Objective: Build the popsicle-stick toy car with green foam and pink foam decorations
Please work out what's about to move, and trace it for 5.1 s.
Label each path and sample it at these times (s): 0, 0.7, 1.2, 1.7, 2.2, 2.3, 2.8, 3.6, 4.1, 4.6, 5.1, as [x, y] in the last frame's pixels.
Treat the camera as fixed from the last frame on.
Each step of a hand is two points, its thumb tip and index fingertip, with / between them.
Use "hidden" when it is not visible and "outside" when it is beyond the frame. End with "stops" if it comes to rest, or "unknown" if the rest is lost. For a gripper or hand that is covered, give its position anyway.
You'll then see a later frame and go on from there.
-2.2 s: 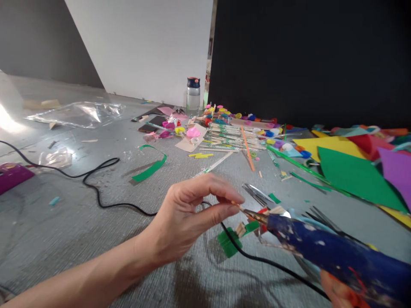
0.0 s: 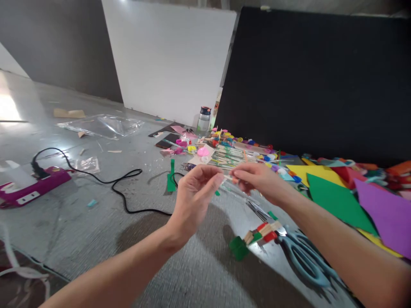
short orange-tipped wooden stick: [229, 177] [274, 242] [275, 240] [275, 239] [269, 243] [269, 244] [268, 245] [269, 245] [270, 245] stops
popsicle-stick toy car with green and red wheels: [255, 238] [255, 238] [259, 237] [264, 244] [263, 237] stops
left hand: [225, 175]/[224, 176] [272, 229]/[267, 232] [246, 234]/[252, 230] [267, 258]/[269, 260] [268, 252]/[268, 253] [268, 253]/[268, 253] [267, 253]/[267, 253] [262, 237]/[262, 241] [265, 239]/[263, 242] [263, 238]/[262, 242] [259, 222]/[259, 224]
right hand: [231, 174]/[230, 179] [284, 256]/[282, 248] unknown

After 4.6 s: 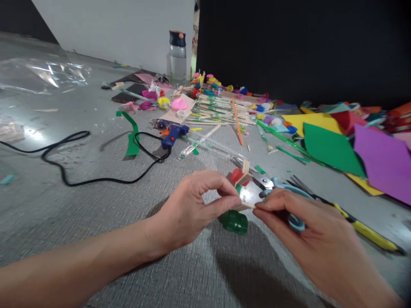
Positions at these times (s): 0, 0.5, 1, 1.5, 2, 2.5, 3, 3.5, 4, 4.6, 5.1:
short orange-tipped wooden stick: [247, 205] [248, 205] [243, 203] [228, 177] [216, 162] [211, 158] [211, 155] [207, 155] [212, 154] stops
popsicle-stick toy car with green and red wheels: [239, 197] [237, 197] [237, 197] [230, 182] [226, 178] [220, 179] [221, 180] [218, 178] [222, 172] stops
left hand: [239, 199]/[237, 204] [233, 181]/[234, 184] [231, 237]/[235, 200] [212, 207]/[217, 179] [200, 185]/[208, 170] [189, 155]/[199, 152] [208, 174]/[210, 159] [210, 175]/[208, 169] [211, 181]/[212, 162] [190, 153]/[189, 157] [167, 127]/[164, 118]
right hand: [258, 210]/[259, 217] [272, 201]/[267, 204] [249, 231]/[252, 229] [259, 196]/[261, 209] [279, 173]/[272, 178] [286, 169]/[278, 174] [286, 170]/[277, 177] [283, 171]/[275, 179] [296, 166]/[287, 170] [207, 251]/[204, 260] [205, 244]/[204, 251]

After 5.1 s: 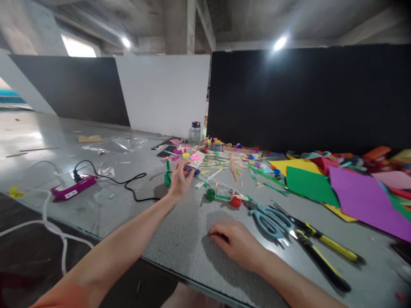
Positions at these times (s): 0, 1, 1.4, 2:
left hand: [192, 170]/[191, 165] [197, 176]/[201, 173] [199, 180]/[203, 176] [200, 180]/[203, 178]
right hand: [212, 238]/[211, 242] [216, 239]/[216, 250] [216, 235]/[216, 249] [229, 225]/[227, 232]

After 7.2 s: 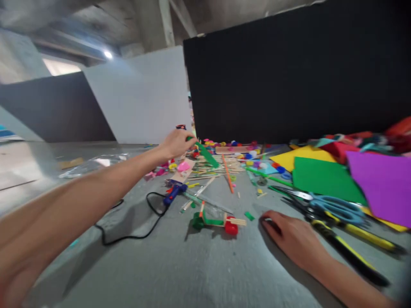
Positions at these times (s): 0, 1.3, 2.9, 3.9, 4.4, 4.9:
small clear bag of pink foam clay: [184, 166] [184, 166] [187, 168] [232, 215] [243, 262] [248, 263]
right hand: [268, 220]/[263, 222] [269, 223]/[267, 222] [267, 224]/[265, 224] [277, 227]/[269, 220] [251, 254]/[261, 282] [253, 247]/[260, 273]

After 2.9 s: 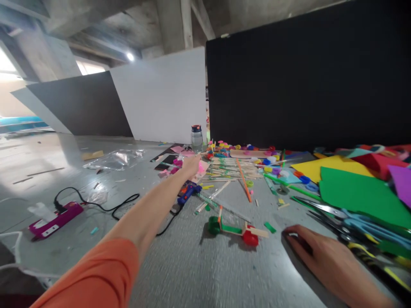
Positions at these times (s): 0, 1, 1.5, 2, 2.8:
small clear bag of pink foam clay: [200, 168] [272, 227] [269, 279] [276, 282] [276, 292]
left hand: [204, 162]/[202, 157] [254, 222]/[266, 221] [263, 285]/[260, 267] [253, 274]/[254, 284] [258, 298]/[257, 293]
right hand: [289, 238]/[285, 236] [306, 244]/[294, 233] [278, 270]/[287, 304] [280, 263]/[286, 293] [278, 269]/[282, 298]

